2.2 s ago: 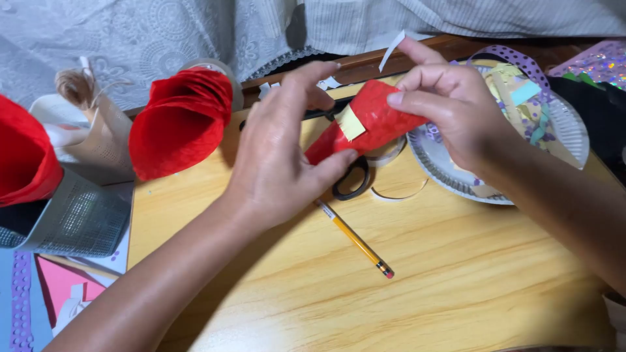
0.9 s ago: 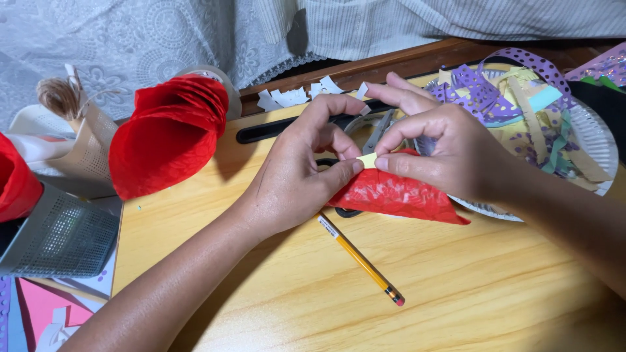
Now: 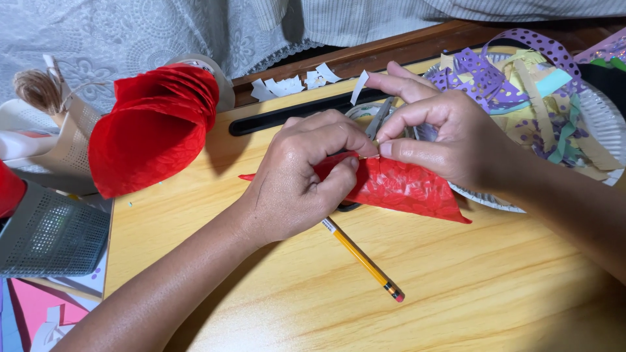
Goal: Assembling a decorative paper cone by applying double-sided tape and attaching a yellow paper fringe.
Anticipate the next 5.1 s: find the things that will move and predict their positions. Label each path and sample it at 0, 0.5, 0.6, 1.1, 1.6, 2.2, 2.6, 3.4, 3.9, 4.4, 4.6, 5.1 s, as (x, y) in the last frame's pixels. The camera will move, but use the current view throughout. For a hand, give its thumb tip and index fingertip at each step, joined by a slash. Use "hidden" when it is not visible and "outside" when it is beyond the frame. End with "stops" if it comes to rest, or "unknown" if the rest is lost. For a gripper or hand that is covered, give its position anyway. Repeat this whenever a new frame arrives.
yellow paper fringe strip: (370, 157) (368, 158) (368, 157) (370, 156) (367, 157) (387, 131) (375, 141) (372, 151) (369, 150) (368, 152) (365, 155) (372, 152)
white double-sided tape strip: (359, 87) (358, 85) (359, 85) (358, 85) (360, 86) (370, 68) (371, 66) (372, 58) (372, 57) (370, 61) (365, 72) (366, 70)
left hand: (346, 163)/(372, 161) (346, 163)/(374, 159) (346, 163)/(374, 158) (347, 163)/(374, 156) (343, 166)/(373, 162) (370, 148)/(379, 123) (359, 153)/(356, 77) (364, 158)/(355, 98) stops
right hand: (385, 150)/(378, 152) (387, 151)/(380, 154) (386, 151)/(379, 154) (386, 151)/(379, 154) (380, 163)/(380, 156) (393, 143)/(391, 141) (389, 148)/(386, 142) (380, 150)/(377, 145) (378, 150)/(376, 149) (377, 145)/(380, 148) (377, 151)/(377, 157) (375, 158)/(380, 153)

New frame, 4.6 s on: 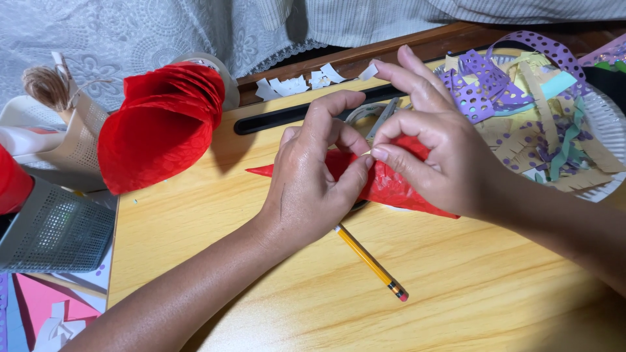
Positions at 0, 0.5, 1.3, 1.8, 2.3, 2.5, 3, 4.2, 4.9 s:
left hand: (367, 160)/(359, 104) (364, 159)/(358, 102) (354, 149)/(351, 97) (363, 157)/(358, 103) stops

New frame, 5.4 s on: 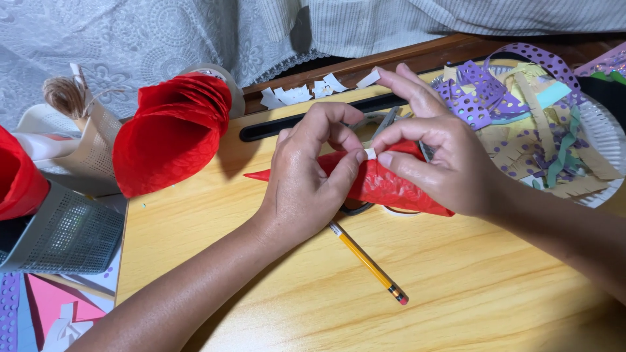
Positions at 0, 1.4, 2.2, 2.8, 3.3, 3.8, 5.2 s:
red paper cone: (385, 182) (384, 177) (396, 167) (377, 150) (348, 156) (350, 158) (352, 132)
yellow paper fringe strip: (370, 154) (370, 150) (380, 132) (380, 122) (369, 150) (370, 158) (374, 152)
white double-sided tape strip: (369, 78) (386, 66) (397, 60) (397, 61) (381, 72) (381, 76) (375, 90)
small white tape backing piece: hidden hidden hidden (384, 126) (367, 155) (370, 164) hidden
left hand: (355, 155)/(357, 122) (360, 158)/(349, 162) (366, 146)/(362, 101) (359, 133)/(323, 83) (345, 138)/(348, 117) (354, 150)/(360, 134) (360, 161)/(366, 160)
right hand: (383, 158)/(372, 157) (383, 148)/(378, 142) (398, 127)/(395, 129) (397, 125)/(390, 122) (391, 153)/(379, 151) (380, 165)/(378, 163) (381, 163)/(376, 159)

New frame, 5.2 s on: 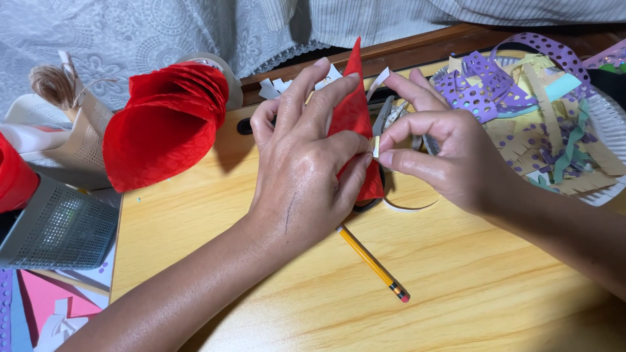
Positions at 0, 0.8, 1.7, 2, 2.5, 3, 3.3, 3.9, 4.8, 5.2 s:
red paper cone: (354, 125) (359, 128) (363, 129) (366, 129) (367, 133) (373, 141) stops
white double-sided tape strip: (379, 81) (380, 73) (389, 58) (391, 57) (388, 58) (385, 56) (387, 52) (392, 51) (387, 55) (384, 59)
left hand: (362, 156)/(368, 154) (369, 152)/(367, 163) (363, 160)/(372, 165) (361, 164)/(373, 165) (366, 161)/(370, 167) (369, 163)/(375, 163) (370, 161)/(371, 165) (357, 163)/(367, 165) (360, 160)/(364, 169) (359, 163)/(361, 167)
right hand: (383, 158)/(379, 154) (385, 160)/(385, 161) (384, 159)/(383, 163) (384, 157)/(386, 163) (382, 163)/(381, 169) (383, 160)/(380, 164) (382, 158)/(378, 163) (383, 153)/(385, 158) (379, 159)/(382, 163) (381, 160)/(379, 163)

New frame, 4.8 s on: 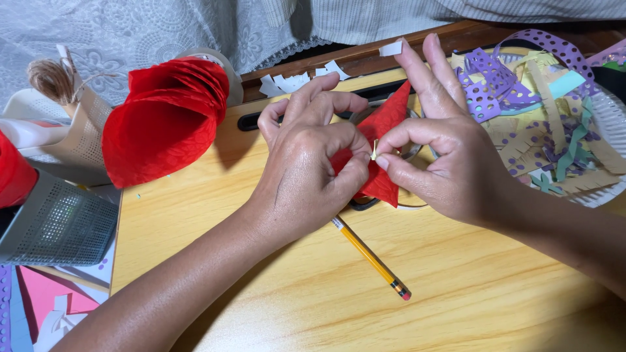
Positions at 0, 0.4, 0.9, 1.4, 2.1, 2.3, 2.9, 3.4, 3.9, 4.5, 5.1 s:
red paper cone: (374, 137) (372, 140) (371, 155) (357, 158) (357, 150) (353, 140) (347, 118) (349, 95) (342, 114) stops
yellow paper fringe strip: (375, 151) (374, 152) (384, 150) (383, 139) (377, 141) (376, 134) (365, 121) (375, 113) (365, 142) (366, 131) (373, 135)
white double-sided tape strip: (390, 49) (387, 54) (388, 57) (394, 51) hidden hidden hidden hidden hidden outside outside
small white tape backing piece: hidden (371, 154) (361, 140) hidden hidden hidden hidden hidden hidden hidden hidden
left hand: (362, 156)/(366, 164) (360, 158)/(362, 163) (346, 144)/(351, 149) (283, 107)/(291, 119) (368, 235)/(359, 211) (390, 220)/(386, 187) (335, 117)/(302, 117) (370, 133)/(341, 116) (359, 135)/(360, 120) (370, 138)/(370, 128) (373, 148)/(364, 163)
right hand: (381, 154)/(384, 159) (383, 156)/(381, 159) (392, 151)/(394, 149) (393, 143)/(391, 137) (387, 129)/(374, 93) (383, 132)/(375, 109) (371, 155)/(378, 110) (395, 100)/(419, 99) (373, 162)/(382, 109) (368, 130)/(371, 66) (377, 118)/(387, 120)

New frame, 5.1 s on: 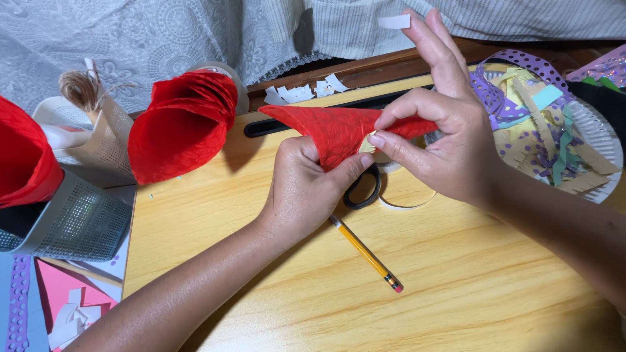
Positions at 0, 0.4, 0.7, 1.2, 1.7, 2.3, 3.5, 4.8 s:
red paper cone: (342, 128) (343, 131) (349, 135) (348, 136) (349, 136) (343, 129) (387, 56) (411, 26)
yellow paper fringe strip: (368, 144) (371, 145) (376, 151) (378, 152) (379, 153) (363, 143) (395, 78) (410, 53)
white double-sided tape strip: (394, 22) (396, 22) (389, 36) (384, 46) (378, 55) hidden hidden hidden
left hand: (369, 156)/(360, 169) (370, 157)/(371, 162) (375, 158)/(372, 170) (372, 160)/(364, 177) (371, 161)/(363, 177) (358, 141)/(358, 138) (404, 65)/(390, 30) outside/(390, 42)
right hand: (371, 129)/(381, 131) (375, 133)/(383, 117) (377, 144)/(384, 101) (381, 143)/(383, 95) (383, 142)/(381, 94) (366, 181)/(382, 144) (375, 129)/(379, 116) (389, 118)/(409, 115)

